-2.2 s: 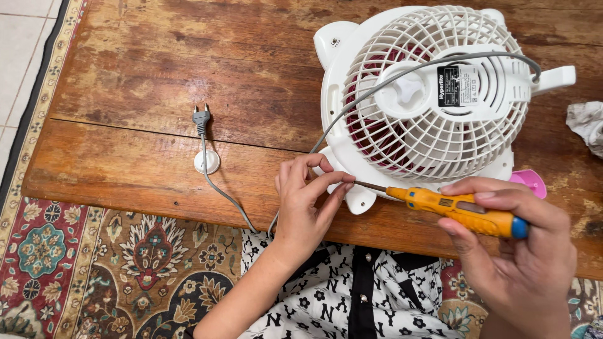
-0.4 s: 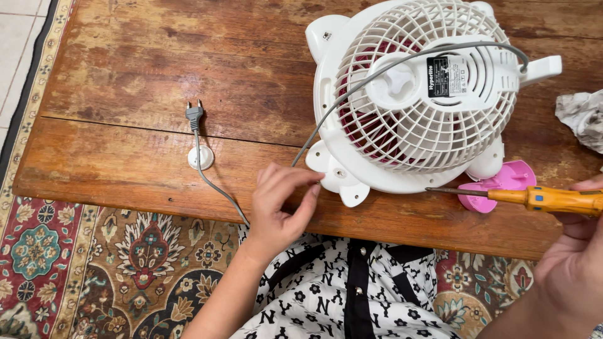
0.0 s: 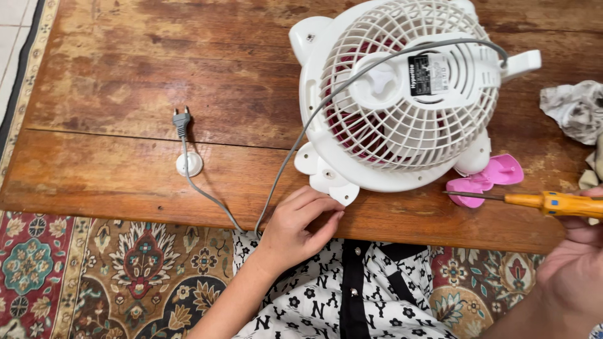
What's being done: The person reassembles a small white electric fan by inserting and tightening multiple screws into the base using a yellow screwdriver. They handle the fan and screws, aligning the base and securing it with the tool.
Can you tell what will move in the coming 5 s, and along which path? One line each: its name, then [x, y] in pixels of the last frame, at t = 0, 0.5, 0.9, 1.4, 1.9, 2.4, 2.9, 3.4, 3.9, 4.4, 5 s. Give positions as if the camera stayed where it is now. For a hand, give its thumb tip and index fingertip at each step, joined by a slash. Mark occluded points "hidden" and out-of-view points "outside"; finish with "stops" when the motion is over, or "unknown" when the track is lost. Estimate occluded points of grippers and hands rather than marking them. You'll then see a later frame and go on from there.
small white electric fan: [398, 96] [398, 96] [398, 96] [398, 96] [410, 75] [395, 80] [405, 85] [429, 36] [437, 15] [438, 6] [425, 11]
yellow screwdriver with blue cap: [546, 202] [579, 236] [531, 177] [513, 193] [511, 164] [497, 151] [506, 141] [515, 131] [512, 124] [508, 107] [506, 116]
left hand: [338, 216]/[337, 207] [357, 225]/[358, 217] [346, 202]/[348, 193] [318, 160]/[320, 150] [275, 15]/[279, 9] [327, 12]/[343, 18] outside outside outside outside outside
right hand: outside/[583, 216] outside [508, 171]/[521, 150] [490, 186]/[502, 161] [472, 170]/[470, 162] [460, 167]/[466, 152] [480, 152]/[488, 128] [481, 141]/[489, 102] [472, 133]/[480, 105] [479, 112]/[498, 86] [461, 136]/[494, 72]

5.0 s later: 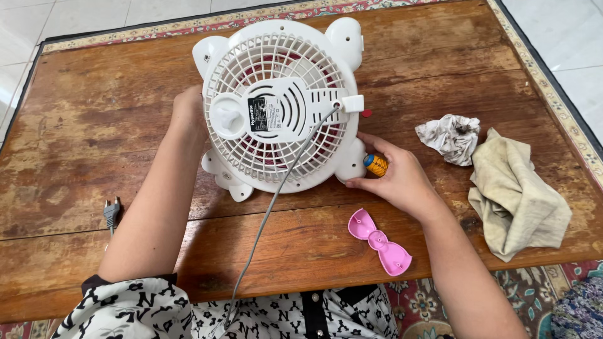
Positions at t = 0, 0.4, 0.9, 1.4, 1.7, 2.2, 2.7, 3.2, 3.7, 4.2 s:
small white electric fan: [281, 108] [273, 121] [270, 150] [258, 165] [233, 186] stops
yellow screwdriver with blue cap: [376, 165] [381, 165] [388, 156] [408, 166] [431, 268] [403, 282] [332, 270] [324, 253] [317, 260] [323, 254]
pink plastic bow: [378, 241] [378, 241] [378, 241] [378, 241] [378, 241] [364, 261] [295, 257] [281, 235] stops
left hand: [210, 88]/[224, 88] [208, 108]/[219, 107] [210, 147]/[217, 140] [197, 183]/[203, 177] [206, 222]/[213, 213] [263, 252]/[272, 242] [255, 227]/[264, 219] [233, 240]/[244, 229] [245, 234]/[259, 226] [242, 234]/[255, 229]
right hand: [347, 187]/[358, 134] [353, 178]/[362, 133] [366, 169]/[363, 133] [380, 174]/[386, 145] [388, 275]/[408, 230] [370, 287]/[377, 255] [309, 267]/[317, 253] [291, 247]/[312, 240] [290, 248]/[304, 237] [295, 244]/[322, 223]

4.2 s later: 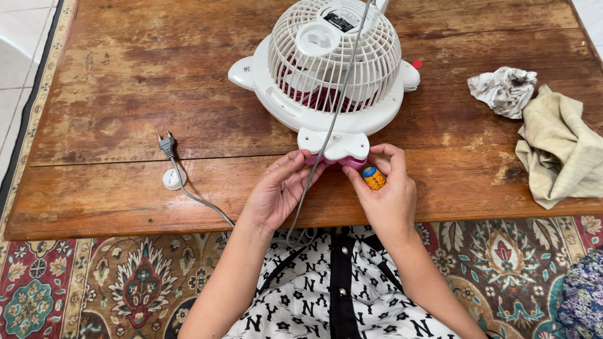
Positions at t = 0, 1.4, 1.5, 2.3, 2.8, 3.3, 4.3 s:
yellow screwdriver with blue cap: [374, 178] [390, 165] [390, 164] [380, 172] [379, 167] [388, 157] [381, 160]
pink plastic bow: [334, 161] [335, 156] [335, 157] [335, 157] [348, 162] [346, 160] [352, 154]
left hand: [297, 156]/[309, 153] [298, 155]/[311, 150] [298, 153]/[310, 149] [300, 149]/[311, 145] [318, 153]/[324, 151] [323, 149]/[329, 147] [314, 149]/[320, 147]
right hand: [347, 168]/[376, 149] [351, 164]/[376, 135] [352, 165]/[378, 130] [357, 165]/[359, 147] [348, 158]/[349, 140] [344, 157]/[346, 139] [369, 152]/[352, 134]

